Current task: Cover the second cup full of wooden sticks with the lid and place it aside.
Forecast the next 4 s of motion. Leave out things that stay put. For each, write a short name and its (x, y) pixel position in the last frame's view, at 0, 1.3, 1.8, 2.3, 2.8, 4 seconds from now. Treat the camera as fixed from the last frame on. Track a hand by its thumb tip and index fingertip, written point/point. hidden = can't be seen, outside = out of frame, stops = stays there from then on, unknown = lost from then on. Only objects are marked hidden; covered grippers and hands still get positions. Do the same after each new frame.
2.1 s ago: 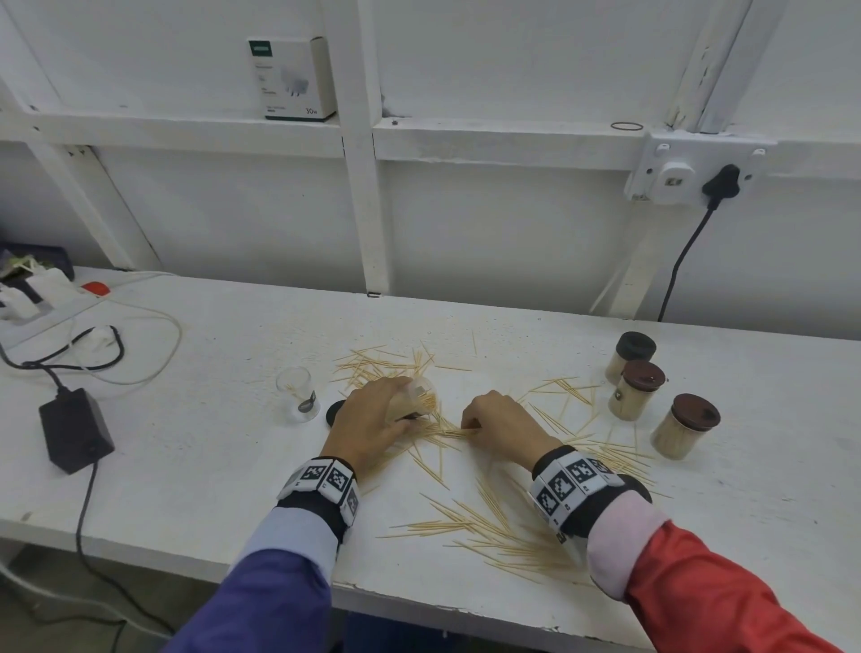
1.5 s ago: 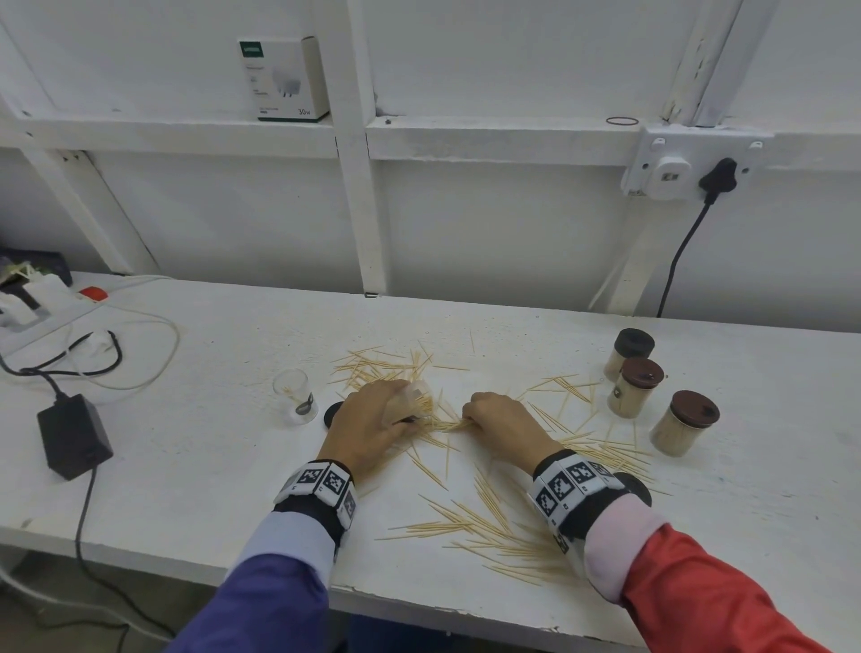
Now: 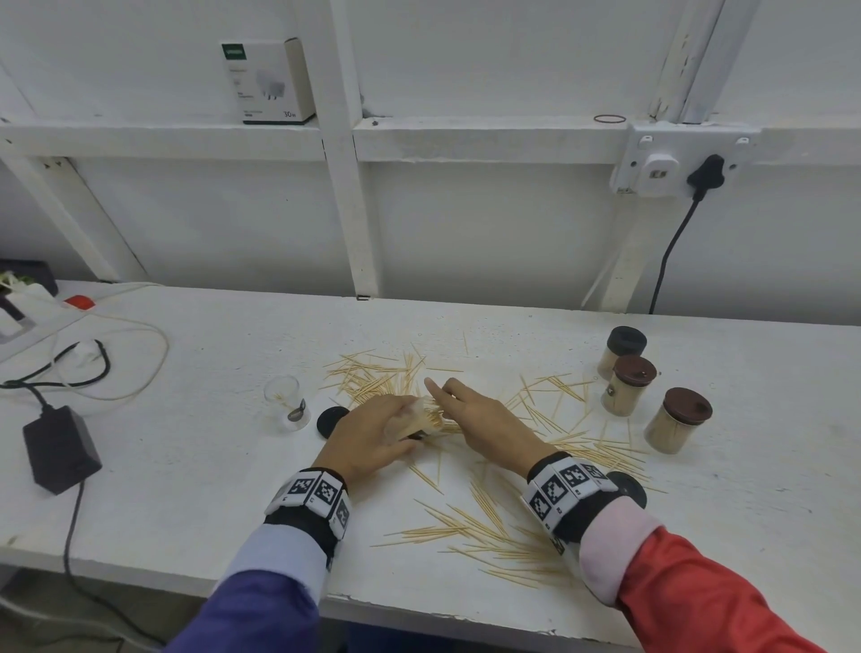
clear cup full of toothpicks: (414, 420) (407, 405) (408, 411) (388, 390) (398, 399) (408, 384)
left hand: (421, 438)/(415, 394) (425, 420)/(411, 383) (428, 425)/(414, 392) (405, 404)/(382, 372) (410, 415)/(390, 379) (418, 399)/(402, 364)
right hand: (469, 416)/(426, 375) (433, 404)/(433, 354) (423, 422)/(410, 377) (448, 386)/(443, 351) (552, 380)/(543, 378) (468, 431)/(466, 434)

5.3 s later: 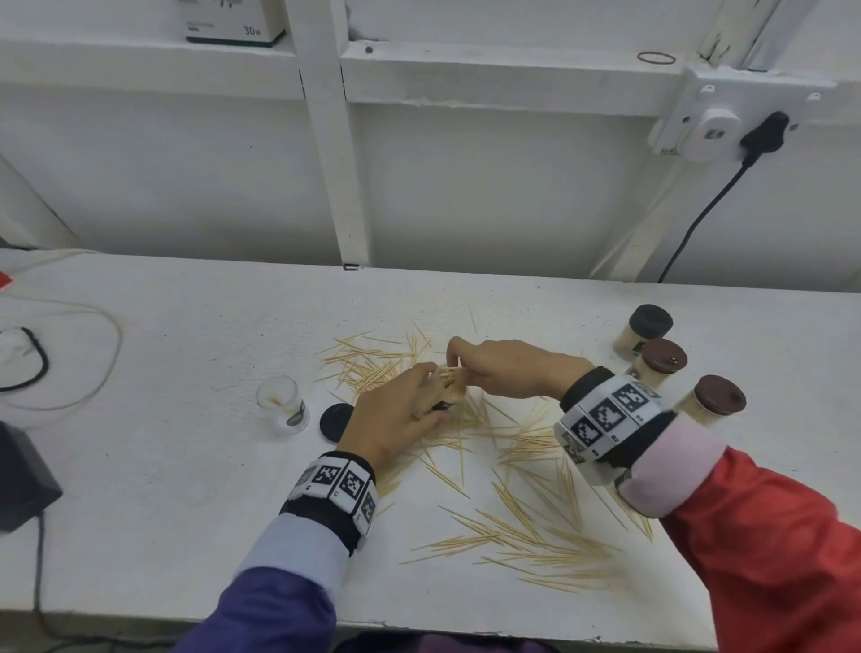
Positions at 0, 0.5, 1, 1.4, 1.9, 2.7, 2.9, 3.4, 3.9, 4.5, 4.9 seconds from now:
right hand: (456, 375)/(454, 366) (463, 375)/(451, 372) (463, 355)/(441, 354) (450, 372)/(450, 365) (453, 370)/(445, 367) (445, 363)/(443, 360) (446, 368)/(445, 362) (489, 411)/(484, 375) (533, 471)/(526, 445) (531, 427)/(527, 437) (516, 418)/(524, 430)

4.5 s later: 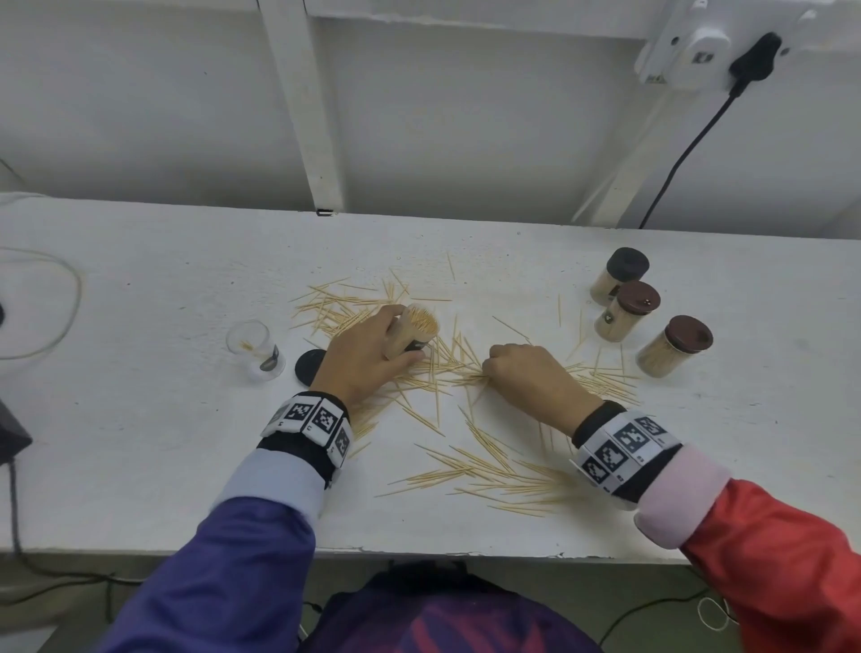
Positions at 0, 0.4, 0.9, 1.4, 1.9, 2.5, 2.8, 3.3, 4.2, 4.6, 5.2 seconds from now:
clear cup full of toothpicks: (410, 333) (411, 334) (411, 333) (413, 337) (416, 342) (412, 329) (400, 324) (404, 317) (396, 318) stops
small bunch of toothpicks: hidden (470, 371) (474, 332) (448, 324) (436, 332) (424, 313) hidden hidden hidden hidden hidden
left hand: (424, 351)/(404, 310) (425, 352)/(405, 309) (425, 351)/(405, 310) (430, 357)/(412, 312) (429, 362)/(417, 315) (430, 345)/(412, 309) (424, 334)/(406, 303) (412, 333)/(396, 290) (403, 336)/(391, 297) (403, 339)/(392, 302) (405, 340)/(396, 305)
right hand: (506, 369)/(502, 379) (491, 361)/(499, 372) (480, 334)/(482, 347) (460, 324)/(465, 338) (447, 332)/(432, 310) (426, 292)/(416, 280) (405, 322)/(395, 282) (403, 331)/(401, 285) (438, 334)/(465, 306) (428, 398)/(450, 370) (466, 360)/(472, 368)

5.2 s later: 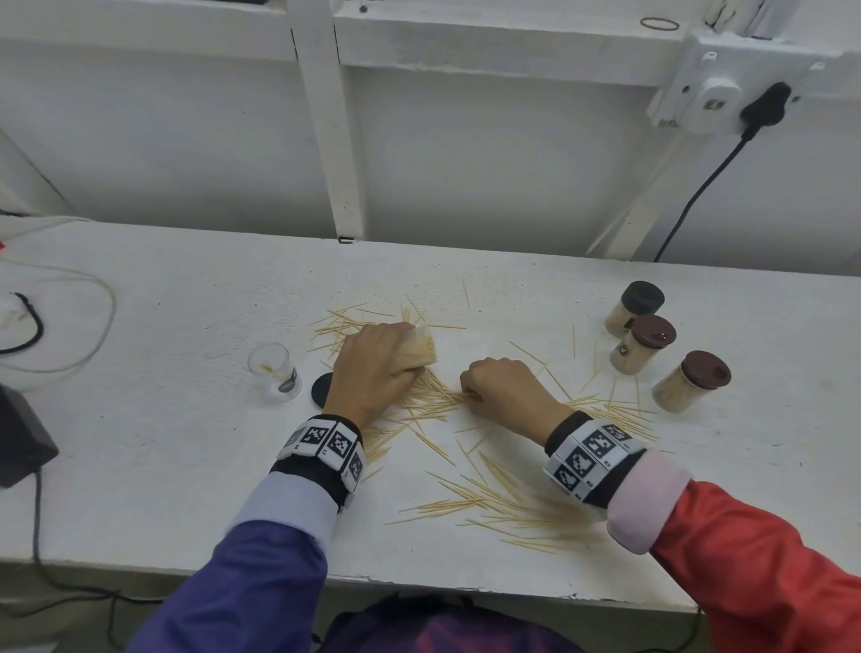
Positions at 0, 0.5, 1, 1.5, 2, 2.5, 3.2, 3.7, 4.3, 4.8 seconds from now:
clear cup full of toothpicks: (413, 350) (410, 349) (423, 362) (422, 357) (424, 357) (421, 350) (421, 352) (422, 354) (425, 357) (429, 359)
small bunch of toothpicks: (460, 394) (468, 369) (448, 340) (440, 340) (441, 339) hidden hidden hidden hidden hidden
small bunch of toothpicks: hidden hidden hidden hidden hidden hidden hidden (496, 400) (484, 352) (435, 340)
left hand: (420, 366)/(411, 332) (416, 365)/(406, 332) (430, 379)/(421, 342) (436, 373)/(420, 340) (440, 374)/(424, 340) (441, 364)/(417, 324) (440, 367)/(417, 329) (441, 369)/(419, 332) (445, 376)/(423, 340) (448, 375)/(432, 348)
right hand: (479, 388)/(485, 396) (474, 369)/(479, 380) (448, 337)/(449, 344) (440, 345)/(436, 340) (451, 341)/(442, 334) (428, 313)/(427, 293) (508, 424)/(505, 398) (517, 395)/(518, 400) (486, 351)/(486, 358) (438, 343)/(434, 340)

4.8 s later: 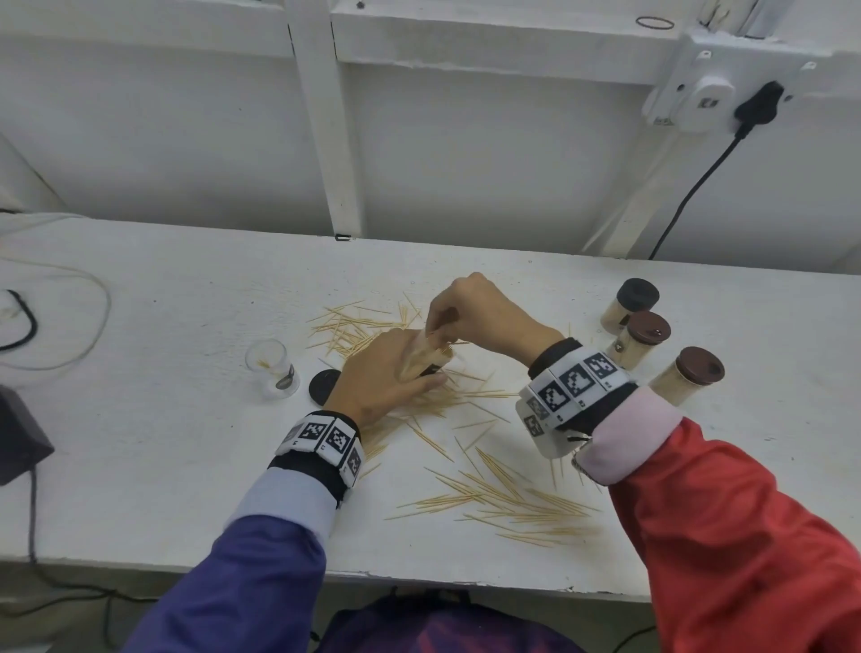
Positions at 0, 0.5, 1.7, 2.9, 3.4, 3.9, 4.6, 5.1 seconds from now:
clear cup full of toothpicks: (426, 355) (424, 349) (418, 342) (420, 338) (346, 299) (291, 309) (361, 324) (388, 331)
left hand: (446, 371)/(429, 344) (442, 365)/(419, 331) (437, 355)/(418, 325) (426, 361)/(413, 314) (356, 315)/(325, 280) (310, 321)/(276, 292) (377, 339)/(354, 303) (399, 347)/(378, 312)
right hand: (436, 340)/(432, 336) (429, 325)/(422, 321) (435, 319)/(402, 300) (437, 365)/(430, 322) (391, 323)/(390, 295) (326, 357)/(329, 322) (381, 366)/(393, 335) (408, 399)/(404, 361)

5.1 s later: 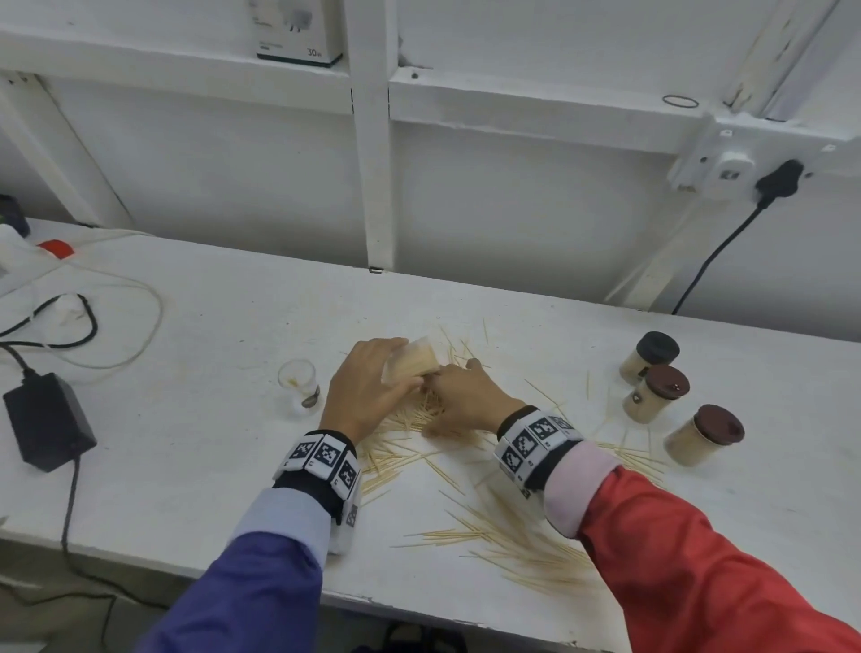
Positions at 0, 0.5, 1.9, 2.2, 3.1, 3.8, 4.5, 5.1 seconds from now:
clear cup full of toothpicks: (412, 362) (418, 361) (421, 367) (426, 369) (423, 364) (431, 374) (431, 377) (427, 363)
large bunch of toothpicks: hidden hidden (445, 408) (449, 406) (486, 377) (488, 325) (474, 310) (457, 338)
left hand: (421, 378)/(403, 343) (426, 376)/(407, 342) (430, 380)/(411, 347) (436, 383)/(416, 349) (431, 378)/(412, 342) (441, 388)/(424, 349) (446, 393)/(429, 359) (441, 381)/(421, 349)
right hand: (424, 430)/(424, 392) (439, 430)/(432, 372) (471, 408)/(467, 412) (477, 406)/(464, 405) (486, 388)/(492, 398) (478, 320)/(476, 334) (464, 310)/(449, 321) (443, 338)/(434, 334)

